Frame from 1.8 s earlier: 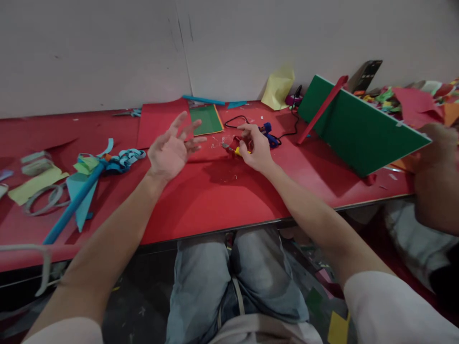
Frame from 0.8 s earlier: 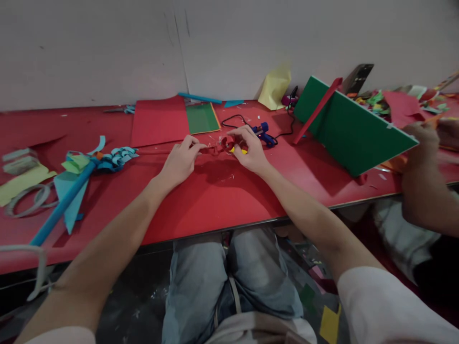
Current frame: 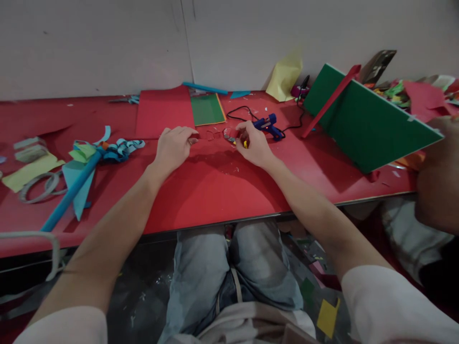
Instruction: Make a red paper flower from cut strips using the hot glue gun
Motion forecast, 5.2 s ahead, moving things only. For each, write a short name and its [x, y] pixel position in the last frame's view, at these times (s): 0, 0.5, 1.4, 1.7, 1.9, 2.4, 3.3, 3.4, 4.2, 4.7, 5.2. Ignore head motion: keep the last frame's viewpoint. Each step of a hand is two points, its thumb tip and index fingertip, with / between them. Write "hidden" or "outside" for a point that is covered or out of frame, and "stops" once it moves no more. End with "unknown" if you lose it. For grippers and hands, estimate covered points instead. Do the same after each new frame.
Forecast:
red paper flower with stem: [205, 138] [205, 138] [208, 136] [208, 134] [208, 134] [208, 133] [204, 135] [203, 135] [204, 137] [207, 147] [212, 150]
left hand: [194, 137]/[198, 138] [191, 139]/[197, 138] [191, 142]/[201, 136] [191, 140]/[200, 134] [193, 141]/[201, 134] [189, 139]/[200, 135] [186, 137]/[196, 134] [186, 136]/[195, 134] [188, 139]/[198, 136] [215, 149]/[213, 138] [219, 147]/[216, 148]
right hand: [234, 140]/[235, 134] [233, 143]/[234, 136] [235, 136]/[236, 129] [233, 137]/[236, 132] [233, 136]/[237, 131] [232, 136]/[236, 132] [225, 150]/[237, 149] [225, 151]/[235, 149] [225, 147]/[228, 151] stops

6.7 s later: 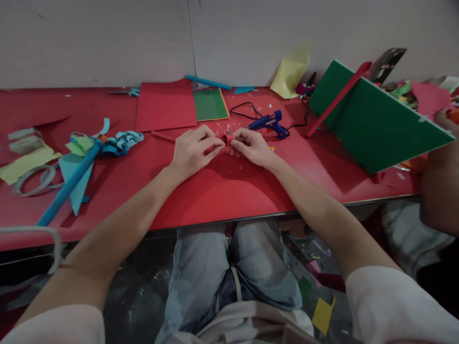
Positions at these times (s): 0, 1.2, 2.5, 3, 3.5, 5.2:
red paper flower with stem: [214, 146] [208, 148] [207, 149] [207, 149] [204, 148] [210, 150]
left hand: [223, 145]/[220, 144] [204, 123]/[202, 134] [208, 127]/[203, 118] [202, 124]/[198, 115] [194, 119]/[190, 111] [179, 169]/[204, 175]
right hand: [229, 142]/[232, 144] [226, 147]/[231, 144] [227, 151]/[227, 148] [227, 151]/[228, 147] [228, 151]/[227, 148] [223, 155]/[228, 151]

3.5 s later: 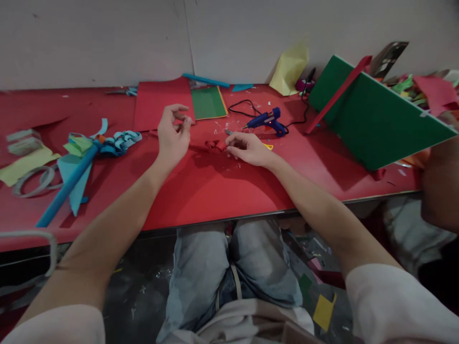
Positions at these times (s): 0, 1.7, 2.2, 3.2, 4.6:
red paper flower with stem: [202, 147] [208, 149] [208, 148] [208, 149] [215, 144]
left hand: [191, 117]/[187, 110] [176, 168]/[203, 175] [178, 157]/[201, 171] [178, 154]/[198, 174] [223, 149]/[222, 136]

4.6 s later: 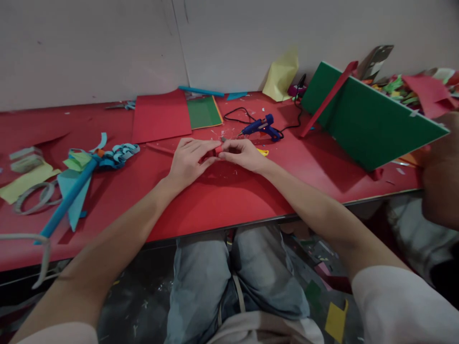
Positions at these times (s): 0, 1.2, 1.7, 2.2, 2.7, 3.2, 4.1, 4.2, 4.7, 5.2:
red paper flower with stem: [211, 153] [209, 155] [209, 154] [208, 154] [209, 153] [209, 154] [204, 150] [206, 150] [205, 144] [204, 144]
left hand: [219, 158]/[218, 144] [218, 154]/[220, 145] [218, 154]/[219, 145] [220, 157]/[218, 145] [221, 156]/[220, 142] [220, 156]/[220, 141] [208, 153]/[214, 141] [209, 154]/[215, 141] [202, 150]/[207, 140] [203, 151]/[205, 147]
right hand: [216, 155]/[221, 156] [216, 153]/[219, 158] [217, 151]/[219, 155] [216, 150]/[222, 153] [217, 150]/[223, 154] [217, 150]/[222, 154] [224, 144]/[226, 144] [218, 154]/[220, 143] [227, 139]/[225, 135] [232, 132]/[227, 131]

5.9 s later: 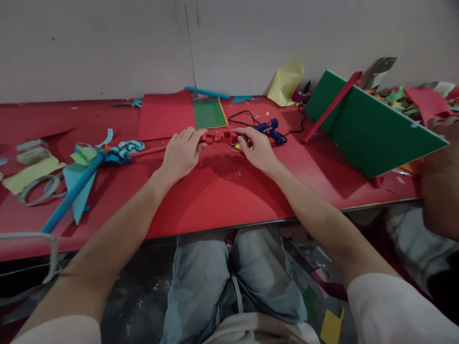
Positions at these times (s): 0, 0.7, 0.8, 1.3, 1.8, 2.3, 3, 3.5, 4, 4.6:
red paper flower with stem: [208, 139] [203, 140] [207, 143] [210, 146] [210, 147] stops
yellow utility knife: [247, 148] [247, 148] [247, 148] [247, 148] [247, 148] [247, 148] [247, 148] [252, 152] [273, 140] [216, 185]
rectangular red paper strip: hidden hidden hidden hidden hidden hidden [198, 186] [209, 191] [208, 195] [206, 200]
left hand: [206, 143]/[206, 133] [197, 138]/[201, 138] [199, 142]/[204, 143] [201, 168]/[200, 156] [190, 176]/[190, 171] [189, 181]/[189, 173] [194, 162]/[187, 170] [193, 198]/[198, 178] [199, 204]/[193, 172] [204, 209]/[196, 174]
right hand: [235, 136]/[230, 134] [230, 148]/[236, 143] [232, 147]/[233, 138] [227, 156]/[228, 145] [227, 154]/[224, 156] [229, 151]/[225, 155] [207, 175]/[211, 181] [260, 160]/[256, 151] [274, 150]/[271, 141] [227, 186]/[215, 180]

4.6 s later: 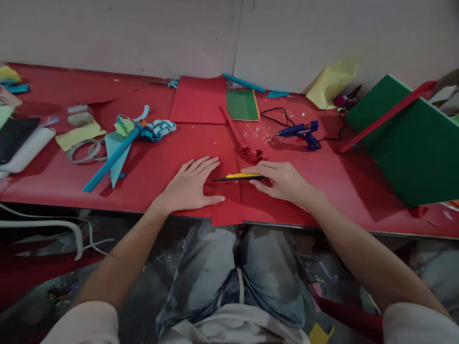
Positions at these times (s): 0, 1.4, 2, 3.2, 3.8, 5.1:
yellow utility knife: [245, 177] [251, 178] [261, 173] [294, 182] stops
rectangular red paper strip: [227, 189] [234, 189] [234, 188] [231, 191] [236, 186] [239, 188]
left hand: [224, 197]/[221, 162] [221, 188]/[225, 168] [221, 187]/[225, 168] [223, 193]/[220, 160] [235, 178]/[228, 175] [243, 182]/[237, 179]
right hand: [253, 180]/[241, 172] [262, 180]/[249, 172] [271, 174]/[259, 167] [235, 224]/[225, 204] [247, 180]/[245, 173] [246, 178]/[240, 177]

